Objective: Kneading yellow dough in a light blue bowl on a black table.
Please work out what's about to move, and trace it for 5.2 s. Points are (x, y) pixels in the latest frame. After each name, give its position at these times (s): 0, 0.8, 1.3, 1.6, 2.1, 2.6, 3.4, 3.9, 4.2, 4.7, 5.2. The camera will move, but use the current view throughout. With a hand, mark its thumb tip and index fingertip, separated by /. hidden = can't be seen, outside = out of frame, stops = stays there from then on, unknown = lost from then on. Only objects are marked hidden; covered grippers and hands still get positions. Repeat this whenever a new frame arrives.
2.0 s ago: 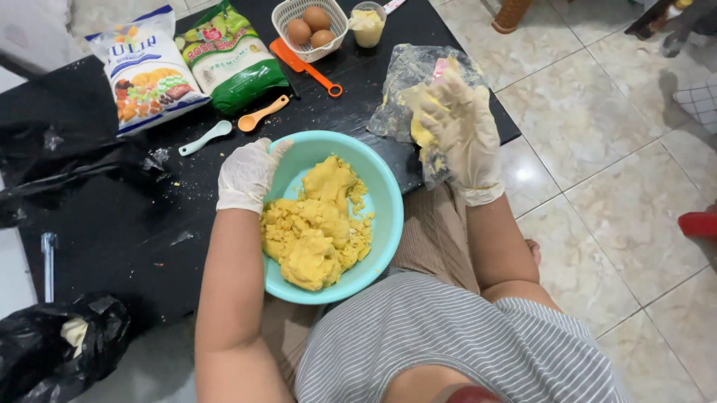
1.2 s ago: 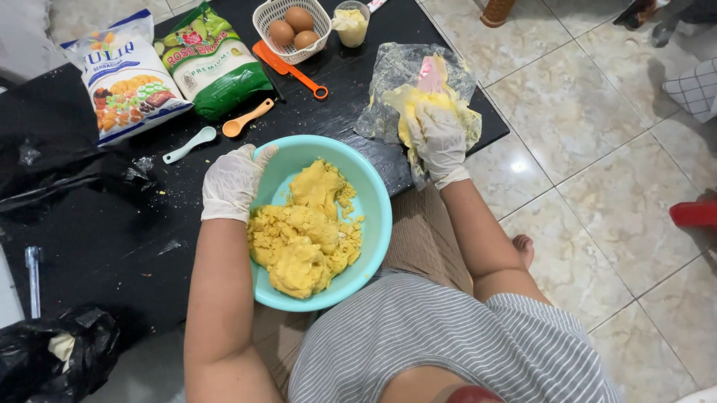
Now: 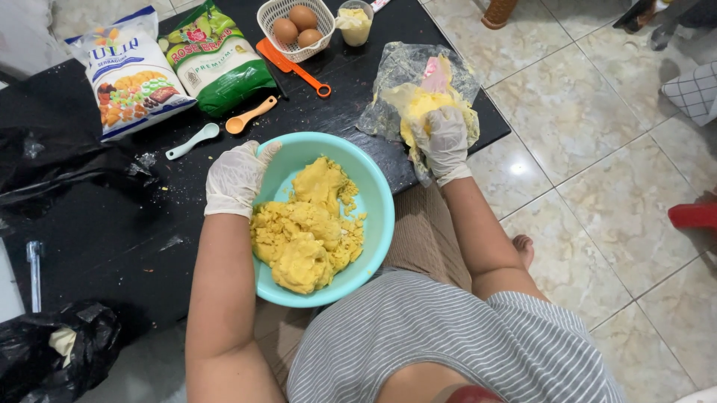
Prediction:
right hand: (414, 122)/(429, 122) (405, 124)/(424, 133) (407, 120)/(419, 96) (410, 120)/(426, 114) (474, 94)/(432, 96) (326, 194)/(299, 180) (338, 212)/(289, 190) (335, 245)/(304, 212) (331, 215)/(314, 202) (343, 212)/(307, 199) (348, 237)/(329, 202)

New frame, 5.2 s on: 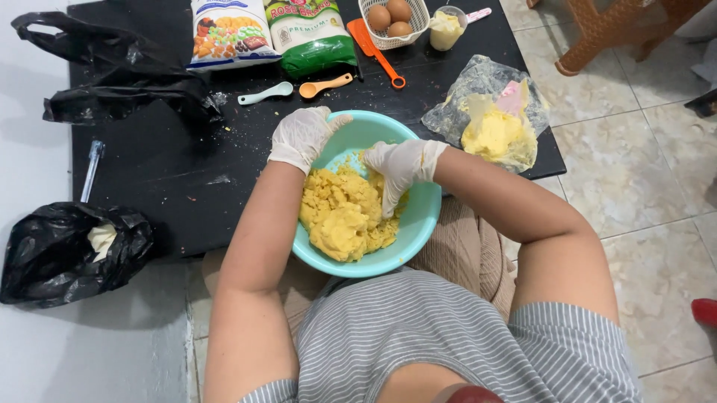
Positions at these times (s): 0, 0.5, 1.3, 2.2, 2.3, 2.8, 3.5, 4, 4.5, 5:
right hand: (388, 220)/(378, 184) (389, 209)/(383, 180) (375, 194)/(363, 181) (386, 196)/(332, 174) (385, 204)/(339, 169) (380, 215)/(363, 185) (378, 183)/(347, 163) (386, 204)/(377, 189) (387, 219)/(358, 182) (370, 213)/(337, 178)

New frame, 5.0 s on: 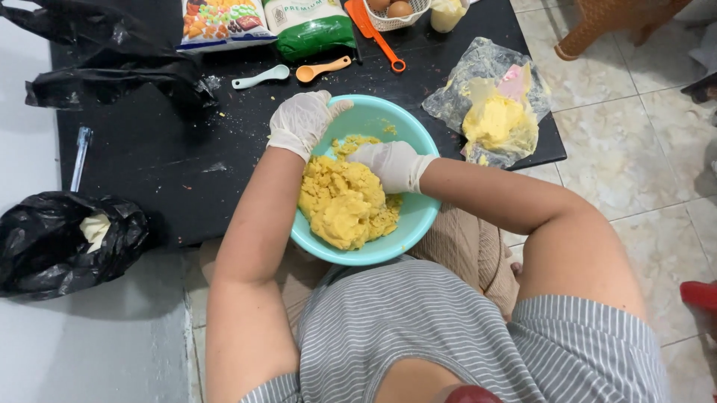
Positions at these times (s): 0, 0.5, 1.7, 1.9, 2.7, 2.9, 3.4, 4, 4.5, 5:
right hand: (370, 196)/(336, 161) (358, 146)/(327, 150) (385, 206)/(375, 160) (393, 200)/(375, 162) (379, 183)/(338, 158) (378, 191)/(331, 161) (354, 175)/(343, 153) (391, 183)/(386, 155) (404, 204)/(387, 167) (395, 185)/(381, 162)

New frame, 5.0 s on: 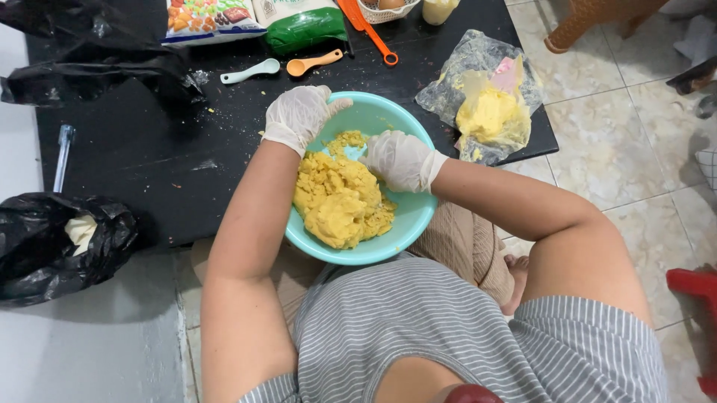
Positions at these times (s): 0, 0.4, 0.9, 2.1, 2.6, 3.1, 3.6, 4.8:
left hand: (350, 101)/(327, 102) (349, 100)/(327, 102) (343, 91)/(325, 108) (337, 86)/(320, 105) (337, 86)/(322, 101) (339, 88)/(324, 102) (345, 92)/(330, 111) (346, 91)/(329, 110)
right hand: (389, 180)/(375, 156) (376, 171)/(359, 157) (353, 144)/(324, 139) (373, 167)/(379, 158) (382, 203)/(358, 145) (381, 183)/(355, 157) (378, 154)/(348, 145) (358, 168)/(349, 158)

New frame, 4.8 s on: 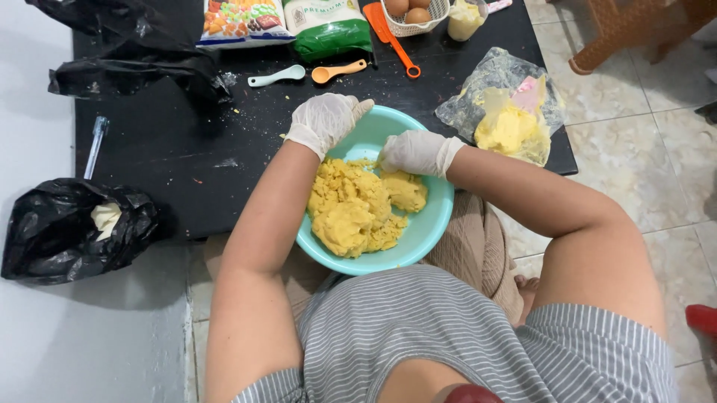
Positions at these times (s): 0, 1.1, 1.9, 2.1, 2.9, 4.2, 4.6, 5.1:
right hand: (376, 175)/(367, 165) (410, 192)/(393, 170) (404, 149)/(367, 155) (362, 169)/(351, 144) (375, 148)/(364, 151) (386, 149)/(374, 146) (395, 173)/(393, 163) (388, 137)/(390, 148)

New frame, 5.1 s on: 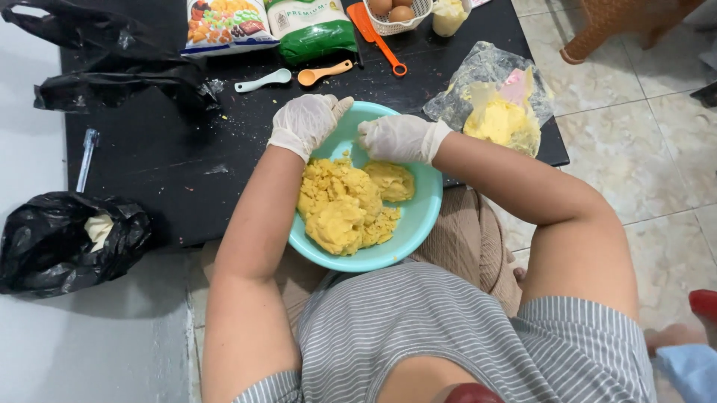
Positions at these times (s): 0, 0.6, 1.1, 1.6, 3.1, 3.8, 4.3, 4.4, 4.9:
right hand: (377, 135)/(379, 146) (389, 161)/(386, 151) (362, 146)/(365, 146) (364, 160)/(366, 153) (382, 203)/(366, 169) (372, 171)/(338, 154) (386, 212)/(357, 167) (382, 216)/(366, 181) (380, 166)/(382, 162)

